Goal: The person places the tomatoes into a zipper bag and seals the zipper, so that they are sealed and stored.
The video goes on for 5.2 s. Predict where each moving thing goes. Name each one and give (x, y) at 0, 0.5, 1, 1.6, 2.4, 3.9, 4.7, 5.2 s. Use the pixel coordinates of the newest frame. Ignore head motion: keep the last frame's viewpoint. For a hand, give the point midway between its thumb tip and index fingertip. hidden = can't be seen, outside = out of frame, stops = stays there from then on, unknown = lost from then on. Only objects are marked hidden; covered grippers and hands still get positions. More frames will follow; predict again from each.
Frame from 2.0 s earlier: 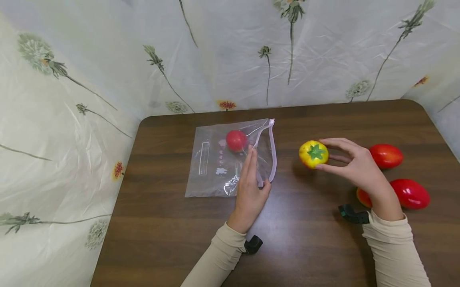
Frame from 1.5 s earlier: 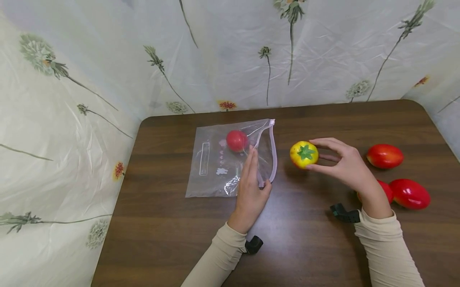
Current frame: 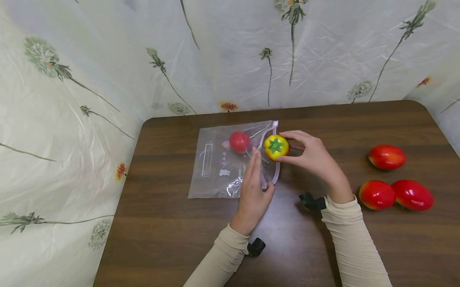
yellow-topped tomato with green stem: (276, 147) (270, 147) (264, 146) (261, 151) (252, 153) (233, 157) (238, 156) (238, 156)
right hand: (285, 148) (278, 147) (273, 147) (271, 151) (271, 158) (267, 161) (268, 159) (273, 158)

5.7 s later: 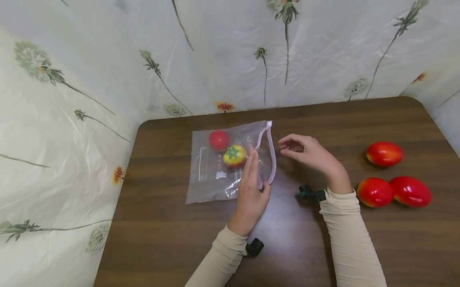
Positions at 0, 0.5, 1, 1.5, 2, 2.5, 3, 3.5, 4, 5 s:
red oval tomato: (385, 154) (385, 154) (385, 154) (385, 154) (385, 154) (382, 154) (377, 153) (369, 148) (351, 145) (325, 144)
right hand: (287, 147) (312, 139) (341, 137) (364, 138) (391, 140) (392, 146) (391, 147) (379, 141) (360, 142) (335, 142)

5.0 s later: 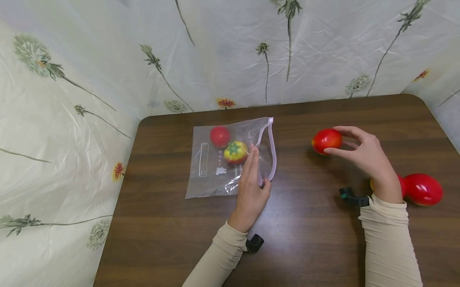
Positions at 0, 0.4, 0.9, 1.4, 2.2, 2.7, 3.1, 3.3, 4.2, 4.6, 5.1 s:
red oval tomato: (327, 141) (316, 143) (297, 144) (283, 145) (270, 142) (259, 142) (256, 139) (254, 140) (246, 140) (239, 138) (238, 137)
right hand: (336, 139) (324, 141) (306, 143) (291, 144) (277, 142) (269, 141) (268, 141) (268, 146) (265, 147) (261, 151) (262, 151)

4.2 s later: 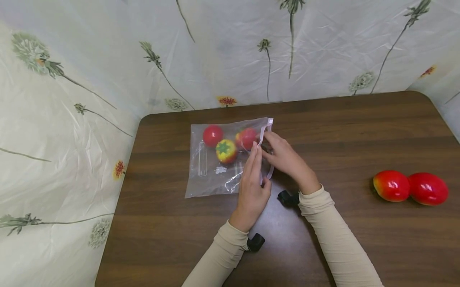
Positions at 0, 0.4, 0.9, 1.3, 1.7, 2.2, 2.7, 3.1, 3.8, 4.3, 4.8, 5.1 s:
red oval tomato: (247, 139) (240, 137) stops
right hand: (267, 145) (262, 149) (263, 149) (259, 149) (257, 149) (262, 151) (266, 153) (266, 151) (280, 154) (292, 153) (320, 155) (348, 159)

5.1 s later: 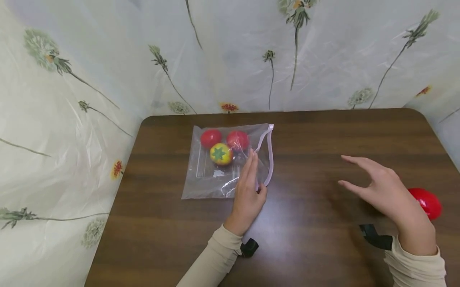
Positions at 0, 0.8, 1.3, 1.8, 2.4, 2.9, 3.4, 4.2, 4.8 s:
red tomato with yellowish end: (388, 198) (387, 196) (387, 196) (373, 190) (352, 188) (334, 184) (312, 176) (284, 162) (270, 159)
right hand: (345, 170) (383, 190) (394, 197) (379, 192) (359, 189) (342, 185) (321, 177) (293, 163) (280, 159)

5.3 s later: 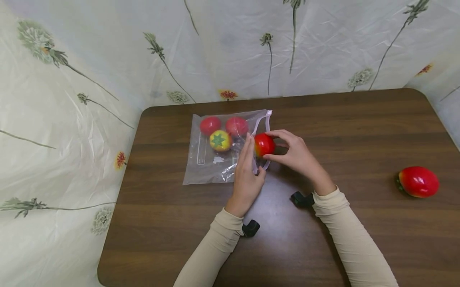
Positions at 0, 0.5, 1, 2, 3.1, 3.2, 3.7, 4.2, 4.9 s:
red tomato with yellowish end: (264, 145) (262, 142) (258, 144) (240, 143) (232, 147) stops
right hand: (273, 146) (270, 143) (269, 144) (265, 147) (265, 156) (265, 156) (265, 154) (268, 153) (290, 150)

